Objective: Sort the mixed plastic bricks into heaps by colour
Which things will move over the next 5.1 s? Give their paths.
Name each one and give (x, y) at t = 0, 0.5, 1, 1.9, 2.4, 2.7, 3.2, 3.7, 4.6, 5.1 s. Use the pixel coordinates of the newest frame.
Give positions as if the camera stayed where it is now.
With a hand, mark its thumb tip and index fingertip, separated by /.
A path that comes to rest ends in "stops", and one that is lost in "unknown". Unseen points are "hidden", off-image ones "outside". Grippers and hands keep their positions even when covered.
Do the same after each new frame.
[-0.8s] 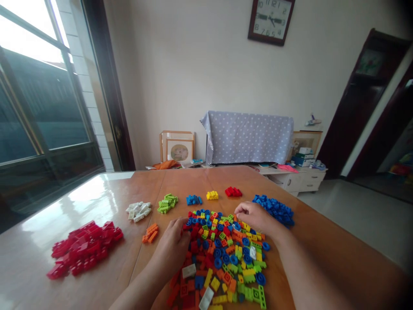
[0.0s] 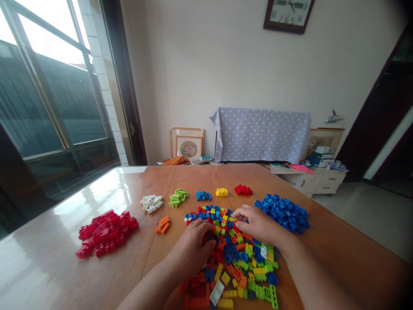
small lime green brick: hidden hidden hidden hidden hidden hidden hidden (235, 217) (184, 204) (173, 197)
left hand: (213, 243)/(219, 232) (223, 270)/(229, 249) (209, 242)/(216, 238) (197, 224)/(201, 212) (200, 230)/(205, 220) (200, 231)/(207, 221) (195, 229)/(199, 225) (192, 227)/(195, 220) (192, 249)/(194, 237) (194, 252)/(198, 236)
right hand: (238, 224)/(233, 221) (232, 229)/(227, 226) (239, 228)/(237, 229) (238, 213)/(232, 209) (239, 220)/(236, 222) (239, 221)/(238, 222) (237, 222)/(233, 220) (237, 223)/(233, 221) (187, 206)/(186, 206) (174, 202)/(174, 200)

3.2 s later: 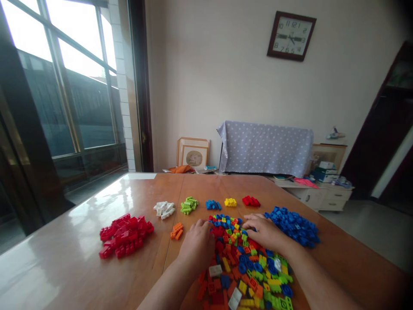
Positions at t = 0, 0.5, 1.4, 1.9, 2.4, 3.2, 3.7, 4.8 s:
small lime green brick: hidden (247, 226) (197, 211) (186, 204) hidden hidden hidden hidden
long white brick: (235, 299) (235, 299) (235, 299) (235, 299) (235, 299) (235, 299) (235, 299) (232, 263)
left hand: (211, 235)/(214, 232) (209, 232)/(211, 227) (209, 255)/(208, 244) (210, 258)/(212, 242) unknown
right hand: (249, 231)/(244, 230) (249, 232)/(245, 231) (201, 213)/(199, 213) (187, 209)/(186, 206) (211, 205)/(209, 202) (232, 243)/(231, 240) (240, 238)/(236, 236) (234, 268)/(238, 265)

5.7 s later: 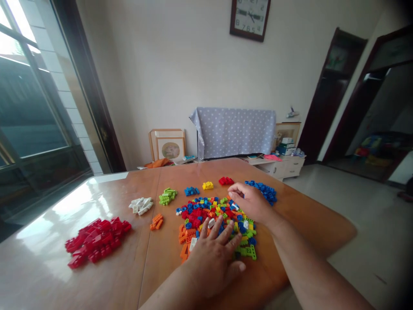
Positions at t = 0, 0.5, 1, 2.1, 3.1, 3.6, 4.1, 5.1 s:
left hand: (245, 264)/(245, 234) (235, 248)/(233, 226) (236, 251)/(231, 226) (202, 219)/(205, 218) (160, 195)/(160, 196) (161, 193)/(161, 194) (184, 196)/(183, 194) (228, 227)/(221, 212)
right hand: (231, 194)/(229, 195) (254, 253)/(253, 247) (252, 246)/(251, 243) (209, 219)/(209, 218) (221, 193)/(219, 198) (225, 188)/(223, 192) (237, 179)/(235, 186) (227, 205)/(224, 207)

